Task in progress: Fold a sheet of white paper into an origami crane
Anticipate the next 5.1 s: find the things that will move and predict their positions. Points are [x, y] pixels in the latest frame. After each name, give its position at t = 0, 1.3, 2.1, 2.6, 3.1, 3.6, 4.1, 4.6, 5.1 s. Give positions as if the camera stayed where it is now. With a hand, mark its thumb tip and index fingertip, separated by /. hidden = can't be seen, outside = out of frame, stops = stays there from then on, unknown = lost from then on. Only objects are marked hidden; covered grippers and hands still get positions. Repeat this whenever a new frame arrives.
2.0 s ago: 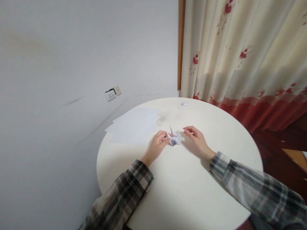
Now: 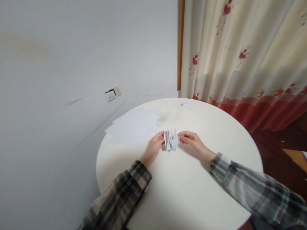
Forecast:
white paper origami crane: [170, 141] [178, 135] [170, 133] [175, 138] [173, 136] [172, 137] [172, 137] [173, 135] [173, 135]
left hand: [169, 136]/[170, 135] [178, 146]/[170, 129] [174, 140]/[170, 132] [172, 147]/[172, 134] [176, 145]/[172, 136] [173, 141]/[173, 138] [173, 139]/[175, 139] [171, 138]/[174, 136] [171, 139]/[174, 137]
right hand: [180, 137]/[177, 137] [182, 138]/[183, 135] [188, 127]/[183, 136] [181, 138]/[179, 146] [179, 143]/[178, 142] [179, 145]/[176, 144] [177, 143]/[177, 144] [177, 140]/[176, 140] [183, 140]/[178, 142]

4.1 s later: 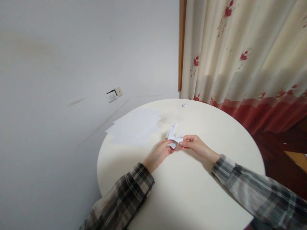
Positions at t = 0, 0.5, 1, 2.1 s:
left hand: [174, 141]/[176, 141] [173, 139]/[176, 137] [173, 140]/[176, 138] [172, 136]/[170, 135]
right hand: [179, 145]/[179, 145] [179, 142]/[178, 142] [185, 142]/[180, 143] [186, 133]/[184, 140]

